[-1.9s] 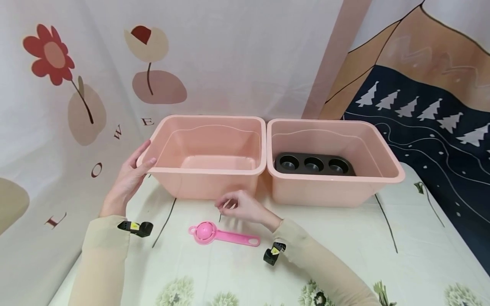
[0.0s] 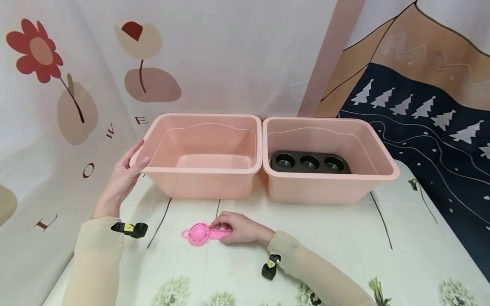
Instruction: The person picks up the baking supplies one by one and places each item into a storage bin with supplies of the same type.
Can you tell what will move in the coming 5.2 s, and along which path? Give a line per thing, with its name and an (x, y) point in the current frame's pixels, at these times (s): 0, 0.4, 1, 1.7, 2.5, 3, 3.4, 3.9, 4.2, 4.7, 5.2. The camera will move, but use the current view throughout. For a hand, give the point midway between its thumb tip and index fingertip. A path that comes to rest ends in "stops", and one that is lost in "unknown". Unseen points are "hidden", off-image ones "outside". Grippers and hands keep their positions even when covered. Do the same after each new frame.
pink egg separator: (214, 234) (213, 231) (214, 221) (213, 211) (207, 197) (206, 183) (203, 170) (199, 144) (195, 132) (194, 127) (198, 122)
right hand: (208, 236) (209, 233) (210, 225) (210, 213) (206, 200) (206, 185) (204, 172) (200, 148) (196, 136) (192, 131) (196, 122)

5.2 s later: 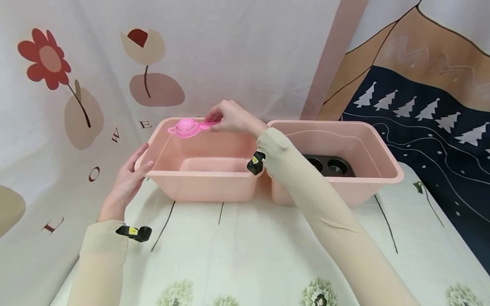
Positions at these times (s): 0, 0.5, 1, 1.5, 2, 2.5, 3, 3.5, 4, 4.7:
pink egg separator: (201, 126) (199, 121) (208, 121) (210, 128) (205, 136) (214, 163) (209, 161) (216, 170) stops
right hand: (200, 126) (198, 122) (205, 122) (207, 131) (202, 138) (208, 162) (205, 161) (205, 162) (202, 147) (202, 138)

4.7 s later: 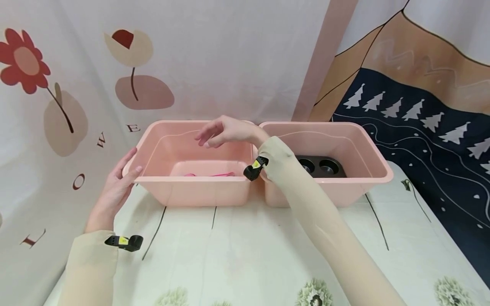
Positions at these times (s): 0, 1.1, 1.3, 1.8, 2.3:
right hand: (193, 142) (228, 159) (237, 162) (269, 165) (316, 160)

